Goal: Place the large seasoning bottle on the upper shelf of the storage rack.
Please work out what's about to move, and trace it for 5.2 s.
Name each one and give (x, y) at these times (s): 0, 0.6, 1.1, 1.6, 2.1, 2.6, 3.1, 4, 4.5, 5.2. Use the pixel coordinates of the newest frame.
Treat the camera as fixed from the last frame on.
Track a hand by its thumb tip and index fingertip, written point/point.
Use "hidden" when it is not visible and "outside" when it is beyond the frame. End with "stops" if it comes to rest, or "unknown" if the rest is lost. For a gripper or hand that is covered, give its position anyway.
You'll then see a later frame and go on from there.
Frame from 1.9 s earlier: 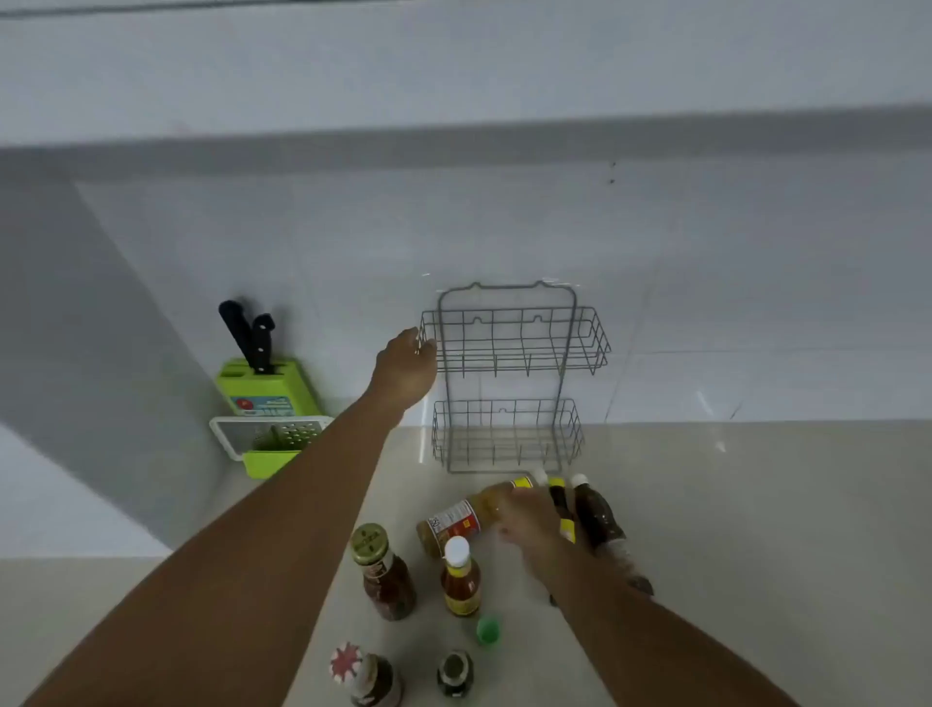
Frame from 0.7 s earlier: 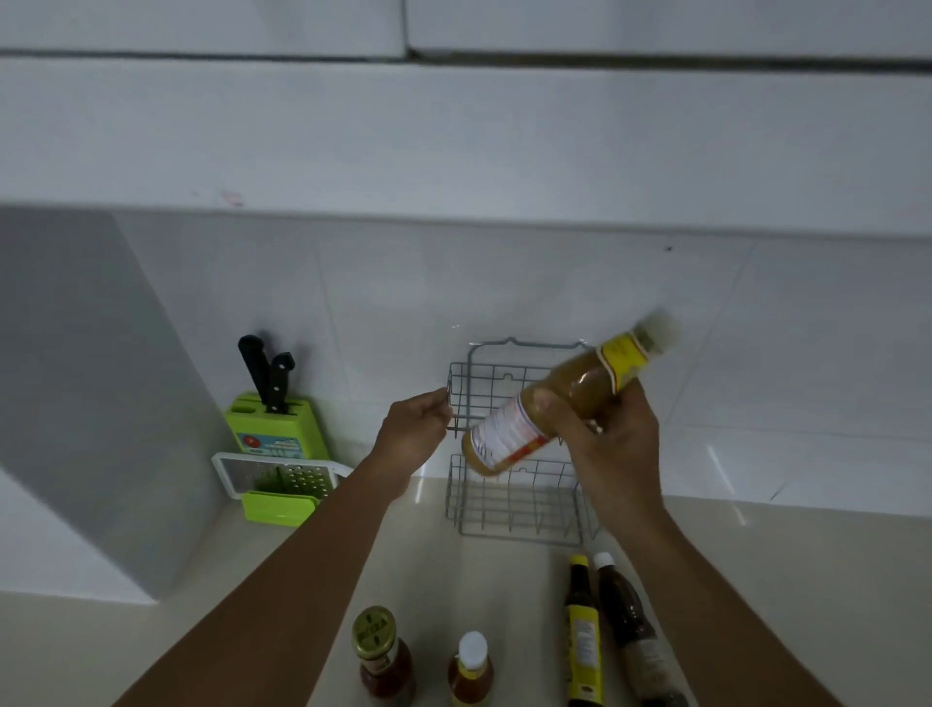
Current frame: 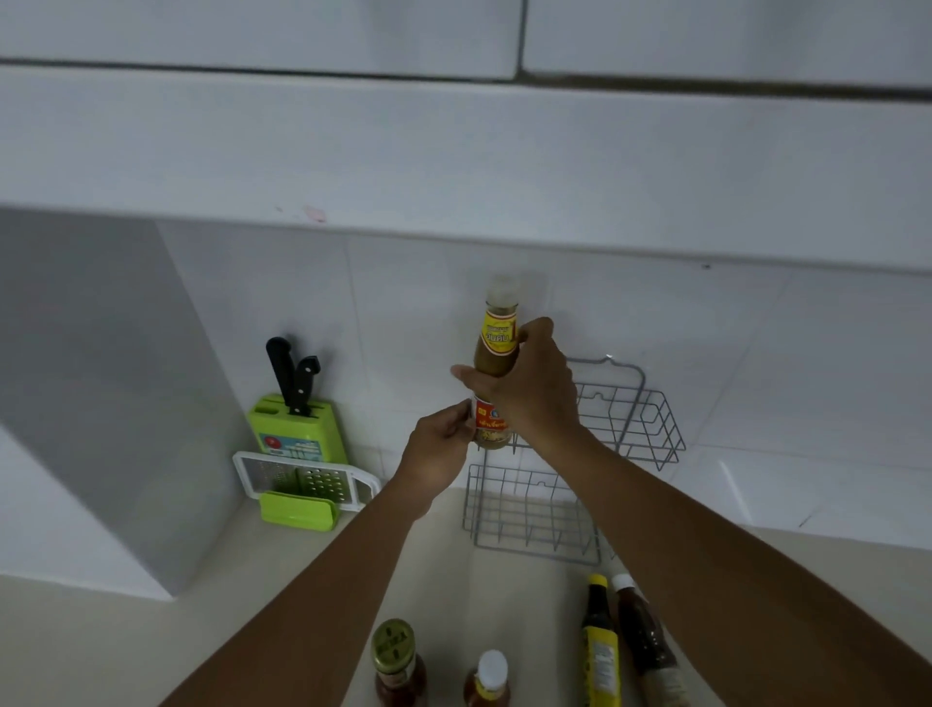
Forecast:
dark Maggi bottle with yellow cap: (600, 649) (600, 649) (600, 649) (619, 688) (605, 665) (669, 547) (581, 353) (550, 400) (547, 408) (546, 408)
brown fish sauce bottle with white cap: (647, 644) (647, 644) (647, 644) (647, 644) (650, 661) (688, 565) (671, 391) (584, 391) (575, 388) (575, 392)
left hand: (472, 417)/(484, 402) (472, 419)/(478, 402) (497, 467)/(497, 480) (636, 614)/(619, 584) (630, 689)/(582, 633) (689, 554)/(665, 484) (596, 372)/(587, 323) (560, 371)/(550, 339) (541, 368)/(546, 346) (540, 369)/(548, 347)
right hand: (452, 373)/(511, 343) (477, 403)/(495, 350) (516, 424)/(539, 360) (685, 595)/(676, 573) (658, 702)/(664, 689) (682, 623)/(683, 560) (648, 442)/(667, 392) (586, 442)/(582, 380) (570, 437)/(586, 392) (564, 443)/(590, 394)

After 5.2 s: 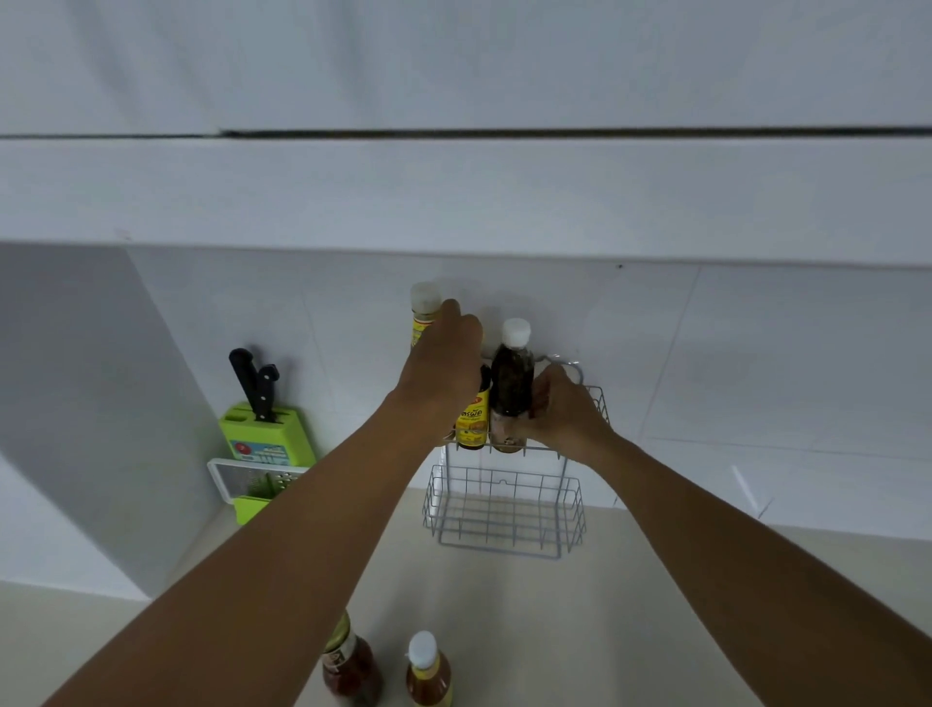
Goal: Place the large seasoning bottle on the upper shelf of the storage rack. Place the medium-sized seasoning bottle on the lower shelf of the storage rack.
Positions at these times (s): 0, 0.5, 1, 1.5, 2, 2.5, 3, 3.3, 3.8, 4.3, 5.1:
ketchup bottle with gold lid: (348, 665) (348, 665) (348, 665) (348, 665) (317, 687) (310, 626) (372, 501) (391, 524) (399, 518) (428, 500) (436, 487)
left hand: (462, 365)/(470, 345) (461, 365)/(471, 343) (465, 364)/(470, 339) (371, 412)/(391, 391) outside/(353, 659) (341, 669)/(355, 643) (406, 518)/(400, 506) (415, 551)/(417, 533) (424, 531)/(422, 508) (432, 544)/(424, 460) (416, 543)/(427, 512)
right hand: (495, 435)/(525, 390) (524, 422)/(512, 387) (512, 422)/(504, 378) (523, 444)/(518, 394) (329, 652)/(302, 610) (307, 604)/(305, 564) (426, 422)/(437, 433) (443, 454)/(447, 475) (458, 436)/(469, 450) (425, 522)/(433, 483) (440, 486)/(450, 474)

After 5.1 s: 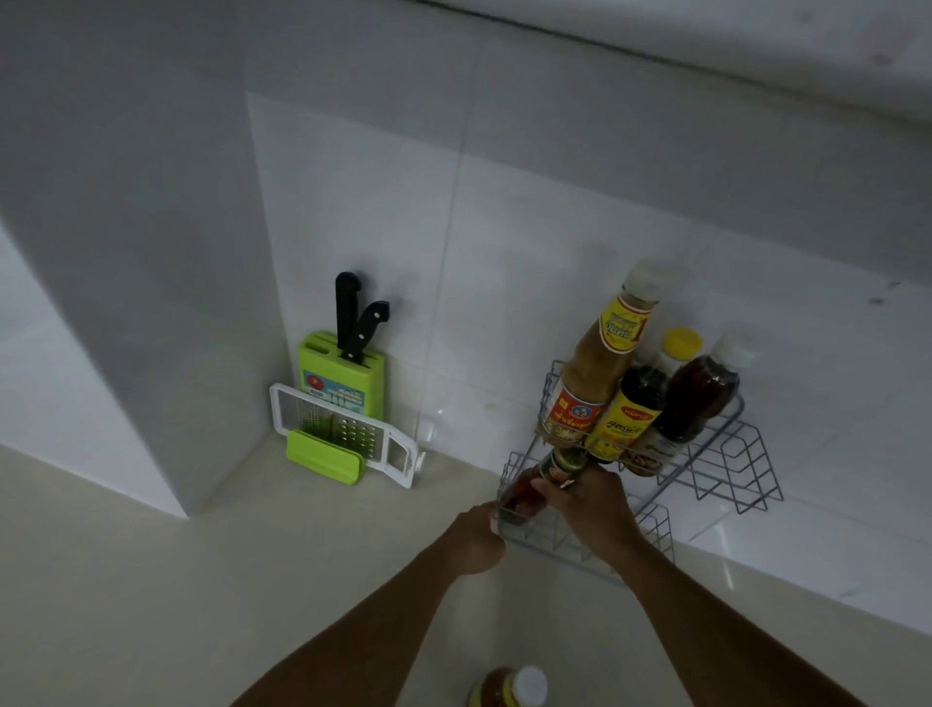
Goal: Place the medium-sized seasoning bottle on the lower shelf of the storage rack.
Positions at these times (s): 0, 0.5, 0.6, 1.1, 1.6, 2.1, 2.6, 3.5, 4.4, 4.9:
chili sauce bottle with yellow label and white cap: (507, 690) (507, 690) (507, 690) (507, 690) (507, 681) outside (646, 680) (636, 591) (569, 505) (562, 500)
left hand: (494, 539)/(502, 505) (493, 538)/(506, 504) (492, 538)/(500, 500) (445, 589)/(468, 549) outside/(509, 636) outside outside (653, 704)/(642, 572) (508, 542)/(524, 497) (493, 538)/(493, 496)
right hand: (535, 486)/(547, 475) (520, 479)/(535, 456) (520, 482)/(537, 458) (558, 531)/(556, 515) outside/(535, 687) outside (842, 696)/outside (685, 602)/(656, 582) (565, 497)/(576, 492) (552, 513)/(573, 476)

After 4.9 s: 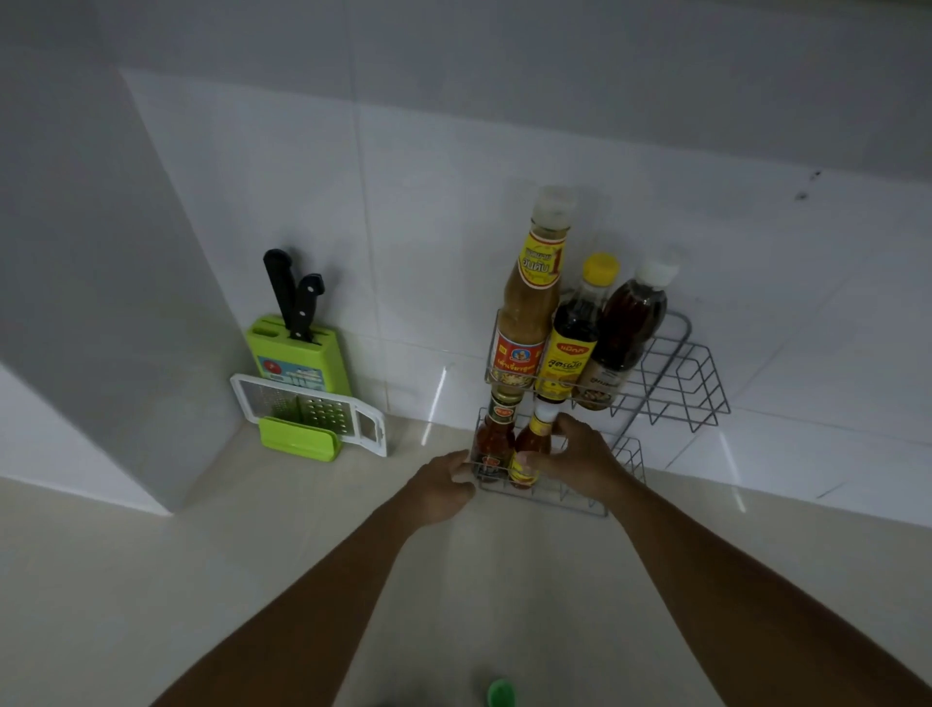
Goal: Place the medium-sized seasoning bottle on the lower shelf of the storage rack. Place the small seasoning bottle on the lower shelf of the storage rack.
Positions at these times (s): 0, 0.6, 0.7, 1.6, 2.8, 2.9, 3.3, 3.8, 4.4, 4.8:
small dark bottle with green label: outside outside outside (529, 705) (569, 594) (553, 585) (560, 580) (582, 573) (619, 482) (595, 460)
green bottle cap: (501, 694) (501, 694) (501, 694) (587, 658) (632, 588) (613, 583) (606, 584) (620, 589) (675, 469) (613, 451)
left hand: (465, 492)/(464, 452) (507, 555)/(535, 510) (514, 635)/(553, 556) outside/(554, 671) (595, 654)/(585, 606) (581, 653)/(573, 630) (566, 633)/(561, 573) (556, 596)/(570, 557) (483, 505)/(492, 468) (479, 491)/(476, 449)
right hand: (519, 460)/(542, 423) (570, 610)/(556, 566) (559, 689)/(528, 628) outside/(588, 649) (646, 526)/(614, 606) (629, 572)/(594, 521) (608, 531)/(619, 603) (621, 517)/(634, 613) (611, 492)/(629, 475) (580, 473)/(592, 454)

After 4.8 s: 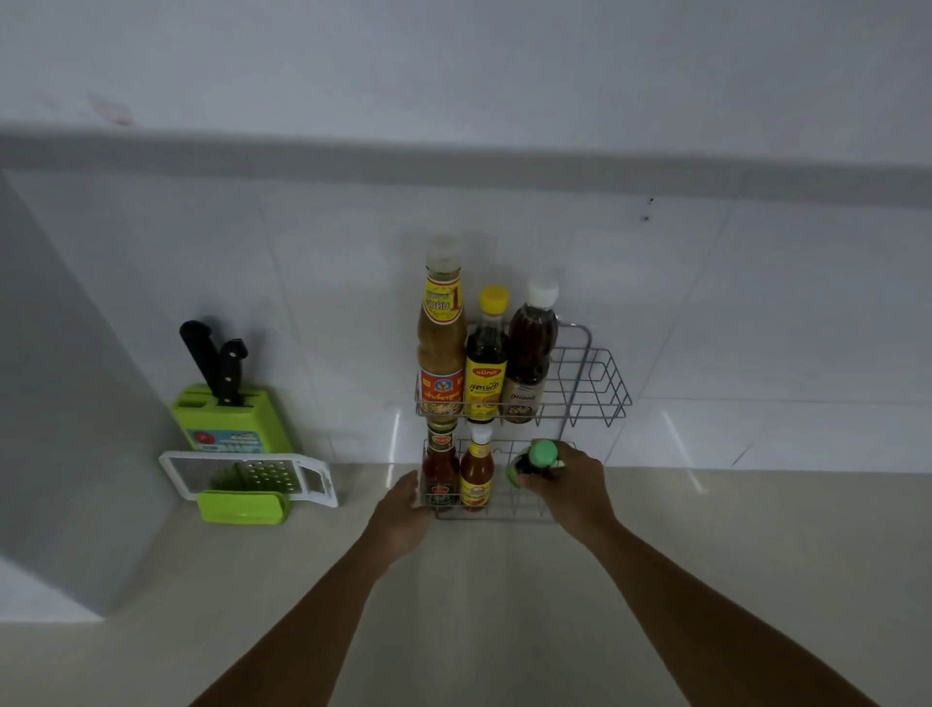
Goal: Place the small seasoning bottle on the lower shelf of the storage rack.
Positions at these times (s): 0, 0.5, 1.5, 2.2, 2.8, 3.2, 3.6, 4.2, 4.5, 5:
small dark bottle with green label: (530, 465) (507, 477) stops
green bottle cap: (543, 453) (513, 455) stops
soy sauce bottle with red-and-white cap: outside outside outside outside (479, 661) (507, 699) (544, 612) (585, 484) (565, 461) (541, 464)
left hand: (430, 516)/(423, 477) (431, 512)/(429, 472) (308, 671)/(335, 617) outside outside/(447, 634) outside/(529, 688) (560, 656)/(532, 574) (503, 542)/(482, 491) (441, 507)/(414, 477) (441, 500)/(442, 469)
right hand: (519, 480)/(527, 460) (501, 492)/(507, 466) (492, 596)/(468, 582) outside (568, 571)/(585, 648) (592, 590)/(621, 639) (611, 512)/(626, 576) (579, 489)/(586, 474) (562, 479)/(563, 451) (536, 473)/(543, 452)

